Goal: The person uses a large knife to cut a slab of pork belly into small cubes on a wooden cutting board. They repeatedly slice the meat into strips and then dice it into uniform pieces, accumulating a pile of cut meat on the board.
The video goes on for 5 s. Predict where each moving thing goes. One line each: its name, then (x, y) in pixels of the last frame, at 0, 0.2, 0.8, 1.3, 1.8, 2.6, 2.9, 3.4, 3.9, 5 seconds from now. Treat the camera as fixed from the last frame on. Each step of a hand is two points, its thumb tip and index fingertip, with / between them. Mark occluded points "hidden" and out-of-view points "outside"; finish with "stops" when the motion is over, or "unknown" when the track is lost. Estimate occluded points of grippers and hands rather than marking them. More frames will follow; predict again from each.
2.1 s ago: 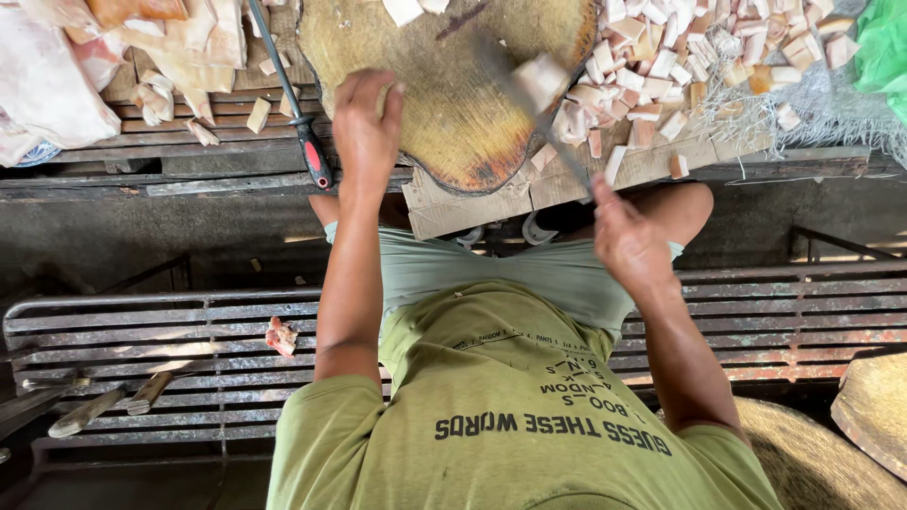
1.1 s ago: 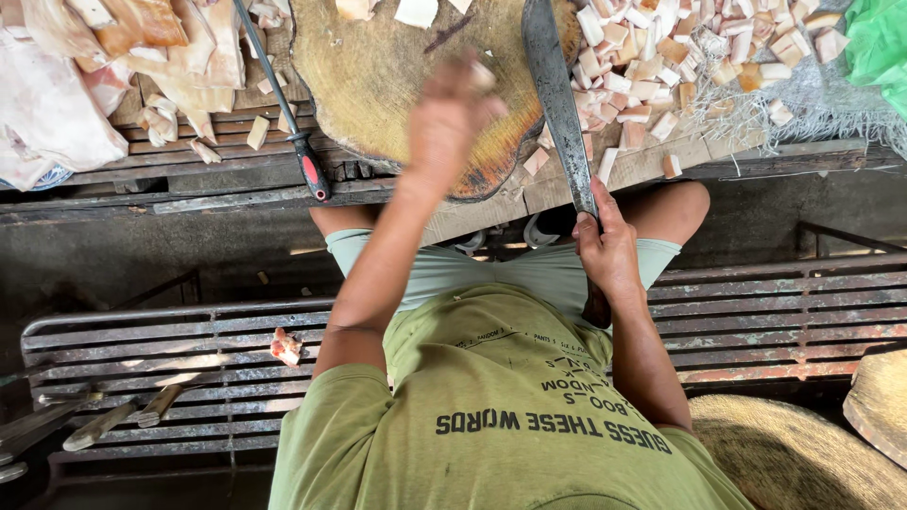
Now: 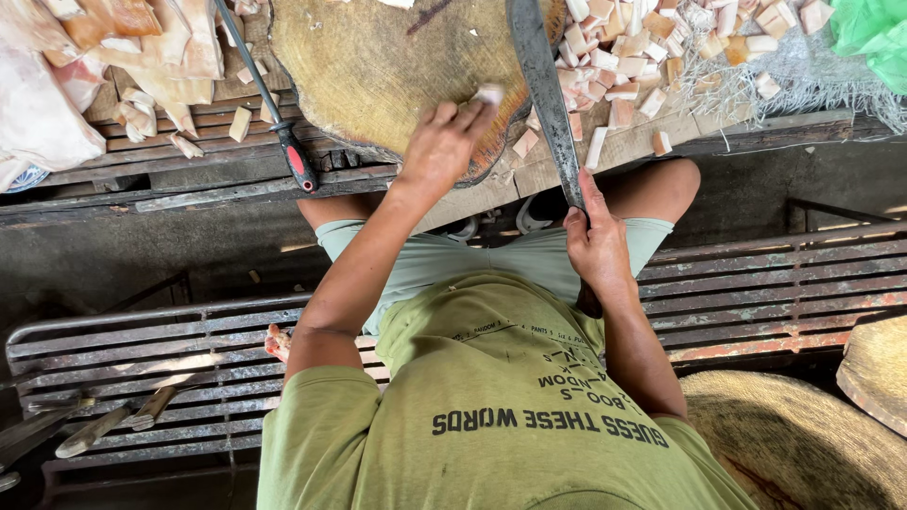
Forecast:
large machete-like knife: (554, 120) (547, 119) (509, 118) (646, 116) (606, 112) (533, 112) (556, 108) (528, 115) (497, 135) (589, 85)
pork belly strip: (482, 102) (490, 111) (485, 123) (485, 119) (487, 125) (486, 127) (478, 136) (473, 131) (466, 144) hidden
left hand: (459, 128)/(487, 95) (470, 145)/(479, 119) (465, 152)/(482, 129) (479, 156)/(488, 128) (464, 171)/(464, 138) (461, 169)/(460, 142) (459, 174)/(455, 150) (459, 166)/(455, 146) (461, 162)/(454, 145) (424, 8)/outside
right hand: (576, 214)/(586, 168) (573, 210)/(581, 163) (558, 212)/(555, 164) (624, 218)/(660, 189) (605, 212)/(634, 177) (575, 217)/(582, 177) (589, 210)/(598, 166) (573, 206)/(572, 162) (560, 223)/(559, 179) (619, 181)/(636, 144)

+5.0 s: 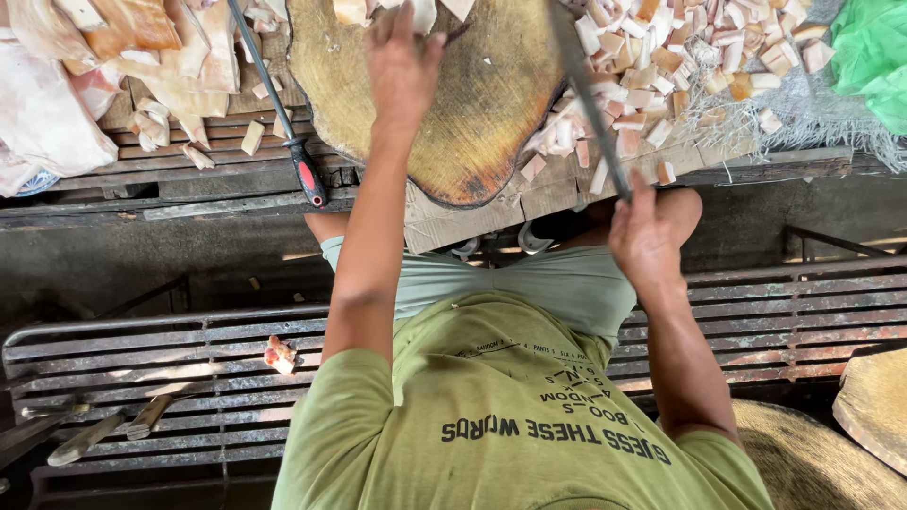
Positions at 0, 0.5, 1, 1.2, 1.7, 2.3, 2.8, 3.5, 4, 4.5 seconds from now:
large machete-like knife: (592, 113) (598, 132) (567, 142) (558, 131) (520, 133) (508, 138) (497, 145) (519, 140) (495, 146) (521, 150)
pork belly strip: hidden outside (506, 121) (498, 126) (492, 131) (477, 154) (474, 146) (465, 157) (463, 149) hidden
left hand: (433, 35)/(407, 2) outside (492, 141)/(489, 99) (484, 161)/(478, 132) (481, 169)/(473, 140) (447, 189)/(455, 167) (436, 181)/(450, 161) (439, 176)/(450, 160) (443, 177)/(447, 165) (373, 42)/(339, 4)
right hand: (620, 207)/(638, 172) (602, 212)/(619, 178) (583, 230)/(595, 186) (582, 225)/(593, 179) (567, 224)/(566, 179) (563, 231)/(559, 186) (555, 239)/(547, 196) (563, 234)/(564, 190) (550, 240)/(546, 200) (584, 235)/(582, 194)

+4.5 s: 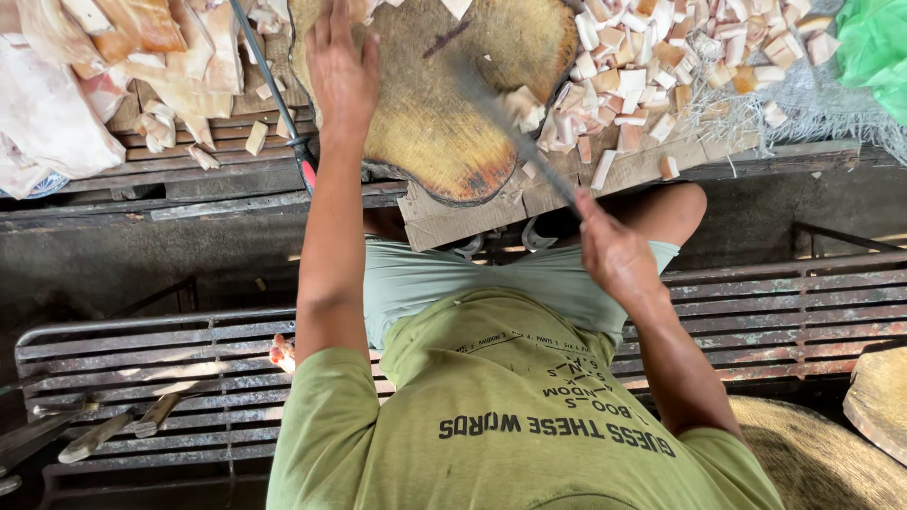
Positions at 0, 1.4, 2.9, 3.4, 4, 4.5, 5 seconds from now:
large machete-like knife: (522, 144) (650, 135) (520, 125) (507, 143) (594, 102) (605, 106) (554, 123)
pork belly strip: hidden hidden hidden hidden hidden outside (485, 118)
left hand: (372, 39)/(338, 2) (460, 177)/(450, 142) (481, 157)/(461, 128) (468, 172)/(439, 136) (390, 24)/outside outside (467, 159)/(452, 123)
right hand: (587, 228)/(584, 187) (611, 220)/(646, 193) (563, 231)/(564, 183) (559, 234)/(559, 188) (610, 196)/(625, 156) (612, 190)/(628, 149) (581, 215)/(589, 171)

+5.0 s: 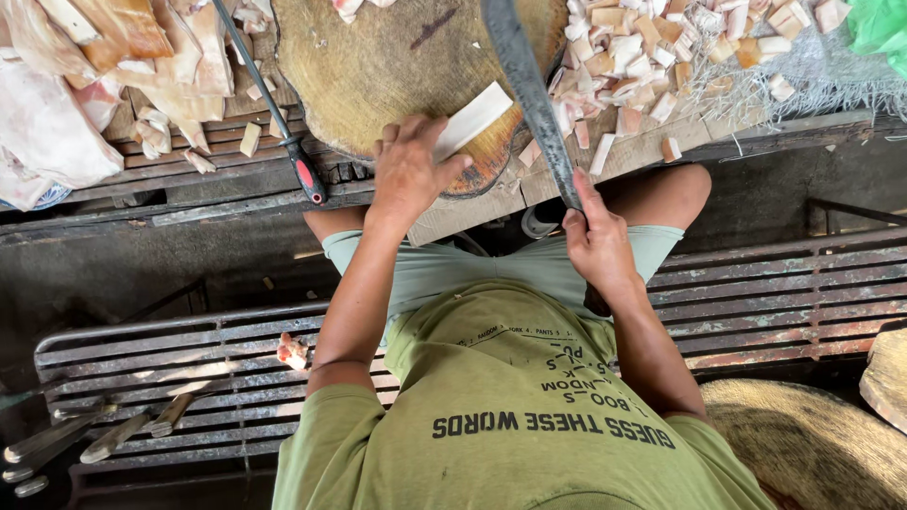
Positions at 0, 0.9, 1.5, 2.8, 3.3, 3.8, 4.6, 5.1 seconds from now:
large machete-like knife: (543, 120) (579, 112) (561, 116) (479, 139) (524, 117) (596, 90) (562, 118) (495, 122)
pork belly strip: (472, 119) (468, 130) (466, 138) (452, 145) hidden hidden hidden hidden
pork belly strip: hidden hidden hidden hidden hidden hidden (484, 106) (472, 132)
left hand: (457, 162)/(440, 126) (456, 161)/(444, 127) (456, 171)/(439, 132) (442, 171)/(413, 138) (367, 31)/(367, 2) unknown
right hand: (574, 214)/(580, 169) (584, 212)/(595, 173) (566, 215)/(574, 176) (543, 231)/(534, 187) (582, 207)/(581, 165) (612, 182)/(623, 141) (585, 203)/(595, 159) (560, 217)/(552, 172)

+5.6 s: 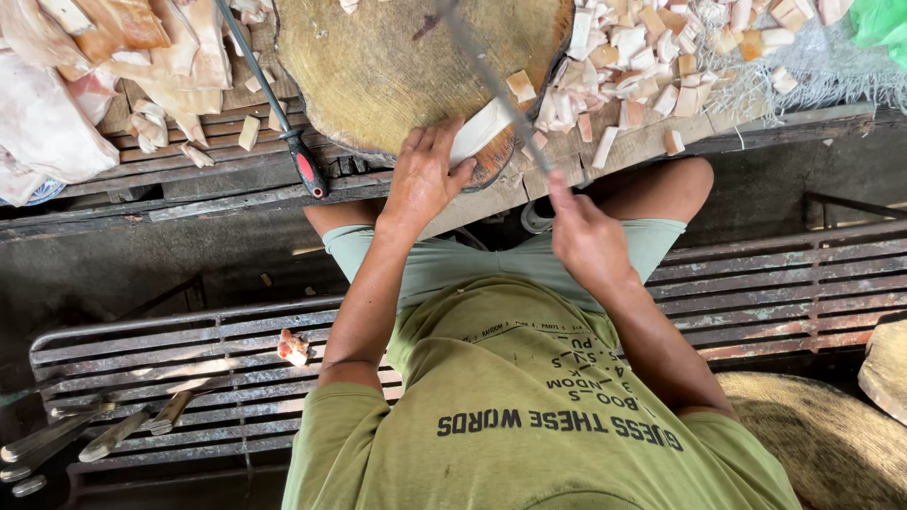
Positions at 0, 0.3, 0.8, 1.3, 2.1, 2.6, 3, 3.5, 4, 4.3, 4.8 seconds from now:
large machete-like knife: (510, 111) (592, 99) (555, 103) (529, 108) (480, 160) (596, 71) (597, 76) (576, 105) (510, 116) (601, 97) (574, 103)
pork belly strip: (479, 130) (473, 136) (464, 134) (460, 138) (465, 131) hidden hidden hidden hidden hidden hidden
pork belly strip: hidden hidden hidden hidden hidden hidden (456, 4) (482, 114) (478, 119) (478, 120) (455, 141)
left hand: (467, 162)/(454, 119) (456, 170)/(443, 139) (458, 161)/(445, 133) (462, 160)/(446, 130) (354, 82)/(347, 52) unknown
right hand: (566, 210)/(566, 166) (598, 206)/(616, 163) (581, 205)/(592, 165) (571, 213)/(577, 170) (563, 231)/(561, 185) (613, 152)/(628, 109) (609, 154)/(623, 109) (594, 192)/(611, 143) (567, 207)/(562, 159) (595, 203)/(615, 162) (587, 209)/(601, 166)

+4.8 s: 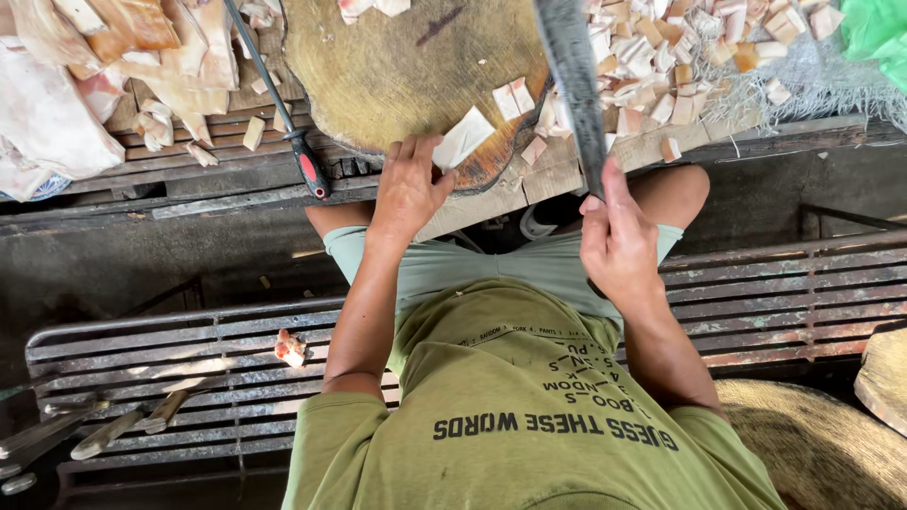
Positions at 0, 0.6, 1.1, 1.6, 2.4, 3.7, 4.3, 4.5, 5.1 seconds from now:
large machete-like knife: (582, 102) (583, 99) (568, 108) (517, 117) (593, 66) (507, 114) (505, 119) (521, 125) (551, 124)
pork strip with red patches: hidden hidden hidden hidden outside (459, 119) (466, 130) (466, 130) (483, 105)
triangular pork skin piece: hidden hidden hidden hidden outside hidden (408, 153) (363, 96) (359, 105)
left hand: (450, 174)/(437, 137) (461, 157)/(448, 129) (467, 160)/(445, 127) (422, 137)/(402, 112) (389, 15)/outside (427, 134)/(440, 94) (418, 161)/(396, 132) (447, 151)/(406, 102) (488, 124)/(475, 87)
right hand: (592, 209)/(608, 166) (579, 204)/(596, 166) (576, 211)/(592, 173) (558, 219)/(563, 175) (608, 156)/(623, 112) (555, 211)/(551, 158) (544, 197)/(538, 150) (554, 205)/(554, 160) (577, 209)/(581, 165)

